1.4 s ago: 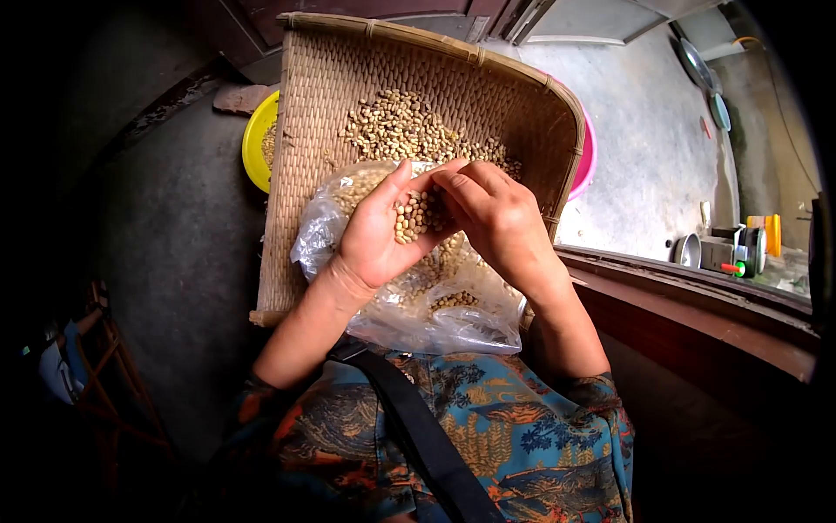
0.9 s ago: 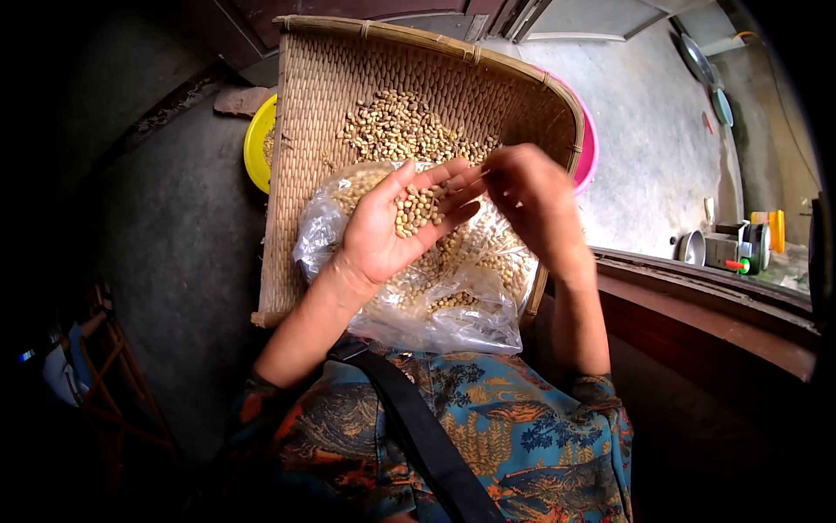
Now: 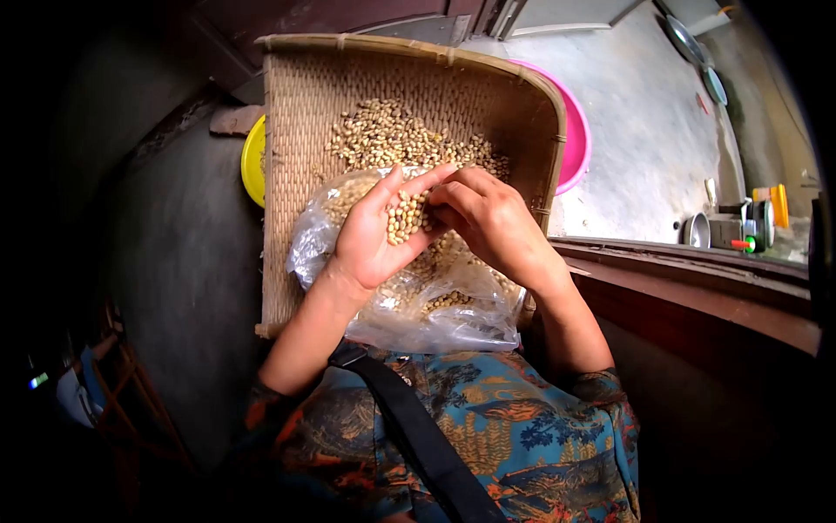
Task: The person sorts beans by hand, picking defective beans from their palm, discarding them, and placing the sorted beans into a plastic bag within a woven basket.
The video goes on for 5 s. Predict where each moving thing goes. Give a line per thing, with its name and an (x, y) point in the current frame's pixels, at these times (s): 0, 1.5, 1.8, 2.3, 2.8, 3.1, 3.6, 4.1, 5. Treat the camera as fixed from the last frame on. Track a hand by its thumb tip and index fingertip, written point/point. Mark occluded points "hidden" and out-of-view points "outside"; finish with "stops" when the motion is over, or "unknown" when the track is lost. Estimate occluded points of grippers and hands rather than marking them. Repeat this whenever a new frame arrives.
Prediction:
handful of pale beans: (408, 216) (405, 193) (407, 200) (406, 201) (407, 200) (410, 203) (413, 209) (417, 215) (411, 206)
left hand: (396, 166)/(450, 169) (390, 144)/(448, 137) (392, 149)/(449, 141) (390, 153)/(443, 145) (389, 152)/(442, 146) (393, 152)/(450, 148) (394, 153)/(457, 155) (404, 163)/(457, 164) (395, 157)/(451, 154)
right hand: (444, 214)/(442, 199) (440, 220)/(442, 196) (435, 212)/(433, 193) (434, 209)/(434, 192) (598, 145)/(600, 137) (504, 174)/(509, 160) (446, 207)/(442, 186) (450, 207)/(445, 193) (438, 219)/(441, 208)

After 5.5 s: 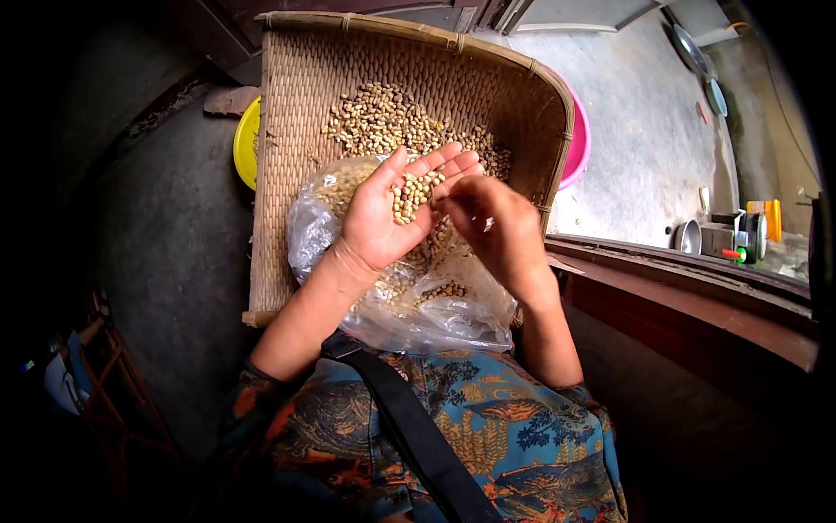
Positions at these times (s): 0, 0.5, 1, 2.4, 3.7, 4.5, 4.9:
handful of pale beans: (413, 195) (418, 192) (419, 204) (411, 191) (412, 190) (398, 183) (394, 174)
left hand: (399, 144)/(458, 147) (398, 139)/(460, 146) (408, 149)/(450, 163) (396, 138)/(453, 136) (397, 135)/(459, 134) (374, 129)/(440, 127) (373, 121)/(437, 114)
right hand: (454, 207)/(458, 192) (553, 169)/(554, 143) (453, 203)/(447, 185) (447, 196)/(449, 179) (470, 184)/(472, 169) (440, 185)/(457, 129) (437, 190)/(457, 126)

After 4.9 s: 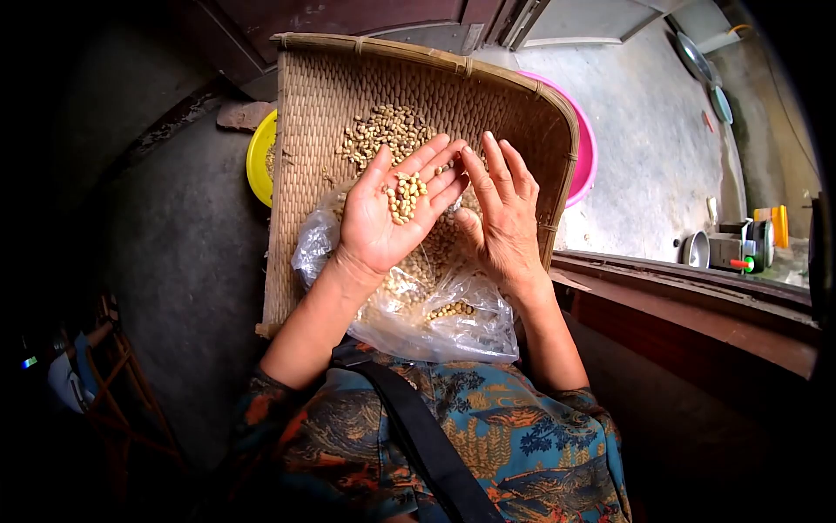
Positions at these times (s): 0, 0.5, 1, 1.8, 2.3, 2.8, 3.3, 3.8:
handful of pale beans: (406, 196) (408, 202) (405, 186) (401, 179) (410, 210) (410, 200) (409, 198) (415, 207)
left hand: (386, 145)/(446, 138) (389, 151)/(448, 148) (391, 137)/(445, 132) (381, 128)/(439, 120) (396, 147)/(423, 166) (394, 146)/(455, 145) (390, 142)/(455, 142) (395, 148)/(461, 146)
right hand: (447, 212)/(465, 150) (455, 178)/(454, 168) (573, 500)/(541, 503) (410, 412)/(386, 389) (421, 186)/(418, 169) (492, 145)/(474, 145) (509, 163)/(511, 130) (441, 209)/(442, 185)

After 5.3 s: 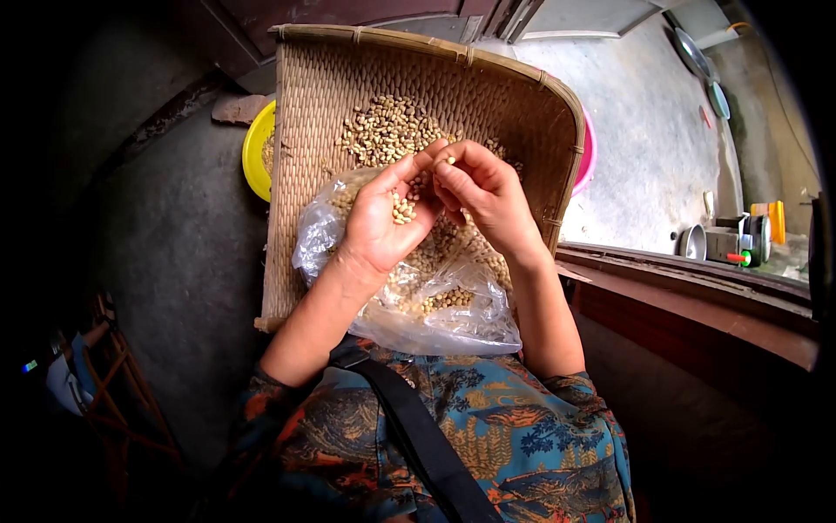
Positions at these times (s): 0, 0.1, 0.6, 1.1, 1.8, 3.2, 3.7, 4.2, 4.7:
left hand: (404, 154)/(436, 142) (404, 155)/(438, 144) (407, 156)/(448, 143) (406, 156)/(448, 146) (403, 147)/(467, 151) (391, 136)/(463, 141) (390, 138)/(462, 143) (389, 139)/(464, 143) (392, 140)/(469, 147)
right hand: (440, 166)/(433, 169) (462, 163)/(444, 164) (492, 165)/(441, 162) (553, 157)/(513, 164) (466, 196)/(459, 170) (525, 181)/(521, 150) (460, 211)/(458, 170) (452, 209)/(465, 197) (445, 210)/(443, 187)

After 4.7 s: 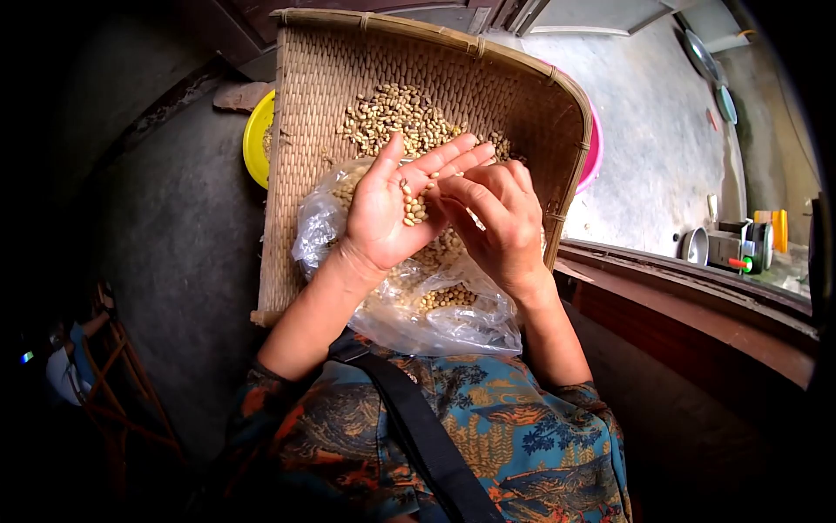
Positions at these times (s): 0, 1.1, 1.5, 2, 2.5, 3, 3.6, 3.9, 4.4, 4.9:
left hand: (395, 130)/(475, 140) (390, 123)/(463, 127) (394, 130)/(470, 140) (402, 134)/(467, 138) (388, 124)/(465, 130) (398, 136)/(447, 151) (405, 138)/(471, 145) (404, 138)/(469, 143) (410, 137)/(470, 143) (401, 138)/(461, 143)
right hand: (448, 205)/(448, 181) (484, 196)/(479, 178) (440, 204)/(423, 185) (466, 173)/(473, 160) (519, 174)/(524, 154) (440, 190)/(438, 176) (430, 204)/(415, 187) (426, 202)/(416, 184) (504, 159)/(489, 156) (533, 161)/(475, 141)

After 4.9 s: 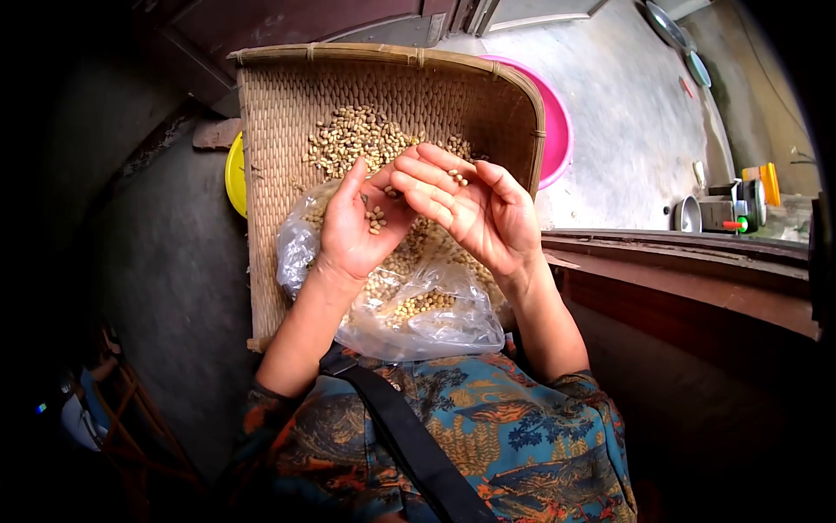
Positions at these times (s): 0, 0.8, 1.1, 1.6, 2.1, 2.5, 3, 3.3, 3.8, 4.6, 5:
handful of pale beans: (376, 217) (370, 216) (369, 212) (373, 216) (373, 220) (375, 209) (378, 205) (377, 203) (376, 200) (384, 191) (377, 199)
left hand: (355, 158)/(409, 153) (353, 157)/(409, 149) (345, 155)/(407, 146) (330, 152)/(412, 144) (340, 154)/(414, 146) (338, 153)/(408, 140) (336, 152)/(412, 139) (344, 155)/(413, 145) (350, 158)/(404, 144) stops
right hand: (481, 158)/(421, 149) (492, 140)/(487, 93) (572, 119)/(583, 92) (396, 226)/(390, 210) (387, 218)/(379, 201) (564, 126)/(569, 113) (387, 228)/(378, 205) (385, 222)/(385, 207) (389, 192)/(390, 187) (414, 171)/(409, 163) (401, 184)/(399, 171)

